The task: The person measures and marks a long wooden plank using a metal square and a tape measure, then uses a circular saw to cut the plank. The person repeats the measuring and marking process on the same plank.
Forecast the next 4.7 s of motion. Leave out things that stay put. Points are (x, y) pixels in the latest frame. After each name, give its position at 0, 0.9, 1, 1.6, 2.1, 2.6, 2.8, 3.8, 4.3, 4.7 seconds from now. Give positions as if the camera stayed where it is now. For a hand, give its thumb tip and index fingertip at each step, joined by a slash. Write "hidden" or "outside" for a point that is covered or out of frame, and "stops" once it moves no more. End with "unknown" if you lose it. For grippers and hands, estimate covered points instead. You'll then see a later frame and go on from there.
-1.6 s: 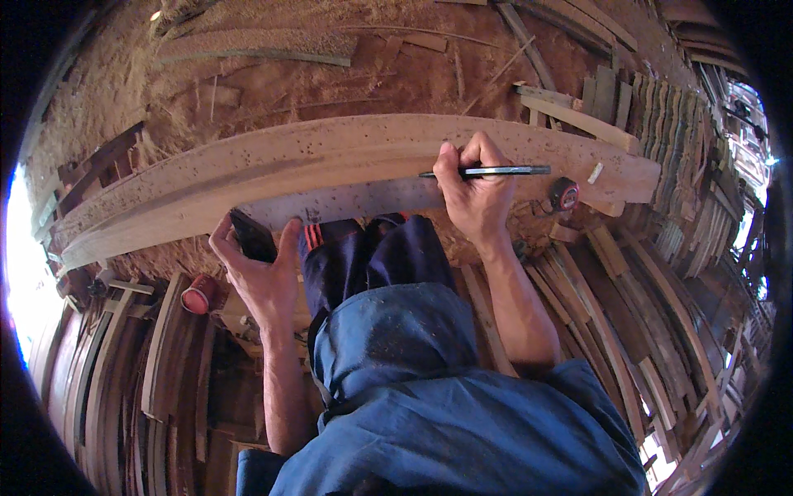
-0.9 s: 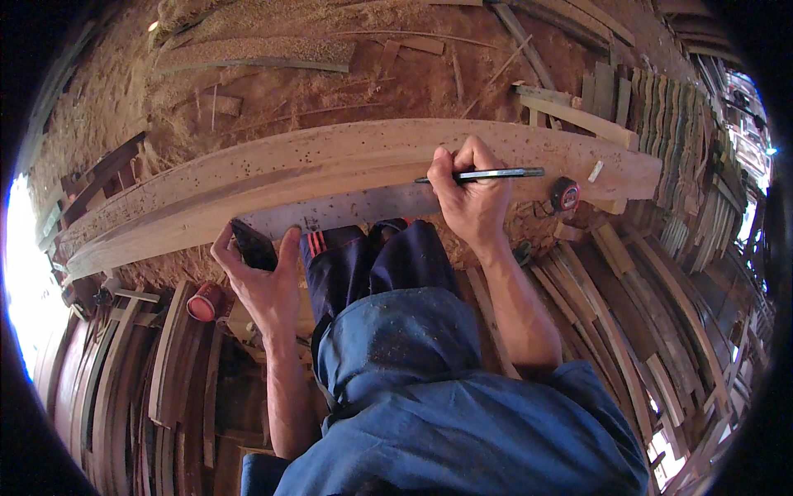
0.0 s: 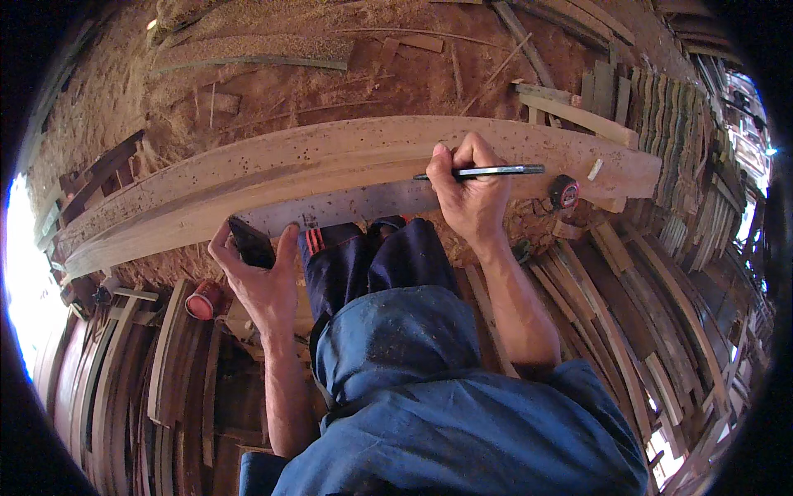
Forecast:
right hand: (430, 148)/(457, 174) (431, 148)/(457, 174) (431, 148)/(458, 174) (431, 148)/(458, 174) (431, 148)/(458, 175) (442, 146)/(466, 174) (442, 148)/(466, 175) (452, 145)/(473, 172) stops

